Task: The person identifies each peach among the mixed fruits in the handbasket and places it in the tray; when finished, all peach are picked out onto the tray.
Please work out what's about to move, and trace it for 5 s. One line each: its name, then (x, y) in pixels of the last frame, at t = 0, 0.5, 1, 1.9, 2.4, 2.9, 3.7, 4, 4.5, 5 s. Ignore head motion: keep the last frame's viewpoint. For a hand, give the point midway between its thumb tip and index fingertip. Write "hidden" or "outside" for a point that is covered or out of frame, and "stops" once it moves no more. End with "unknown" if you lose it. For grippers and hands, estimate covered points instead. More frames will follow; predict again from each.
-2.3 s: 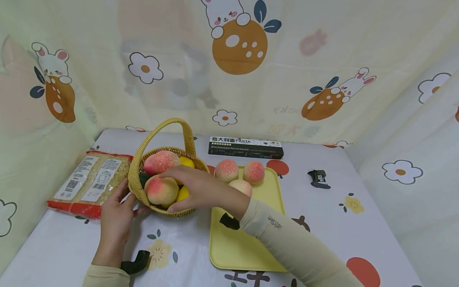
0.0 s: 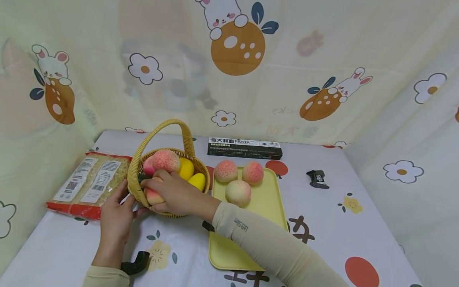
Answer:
yellowish peach with red blush: (157, 194) (157, 194) (158, 192) (186, 201) (218, 198) (259, 196) (272, 196) (270, 196) stops
right hand: (157, 195) (157, 195) (158, 194) (184, 199) (214, 196) (255, 191) (271, 191) (269, 190) stops

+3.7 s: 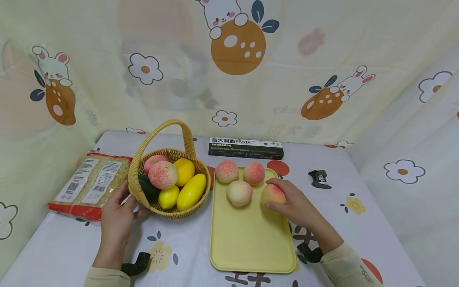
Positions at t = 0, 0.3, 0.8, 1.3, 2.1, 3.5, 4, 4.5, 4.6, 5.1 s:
right hand: (272, 191) (270, 190) (267, 190) (268, 192) (273, 194) (222, 196) (188, 184) (169, 178) (166, 178) (160, 176)

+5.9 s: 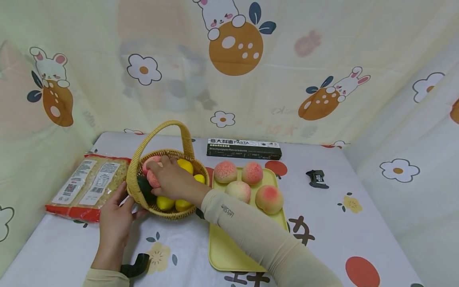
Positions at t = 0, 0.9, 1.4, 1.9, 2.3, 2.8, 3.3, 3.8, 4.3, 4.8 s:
speckled pink peach: (159, 176) (160, 176) (159, 176) (162, 178) (194, 184) (234, 191) (252, 202) (247, 213) (240, 226) (232, 227)
right hand: (160, 178) (160, 178) (160, 178) (162, 178) (192, 185) (230, 189) (247, 199) (244, 210) (237, 224) (229, 227)

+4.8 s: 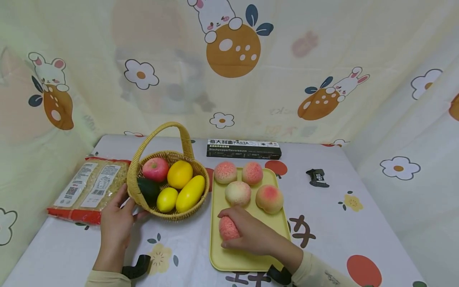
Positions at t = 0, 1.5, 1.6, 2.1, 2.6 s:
right hand: (229, 228) (243, 220) (246, 219) (257, 216) (268, 212)

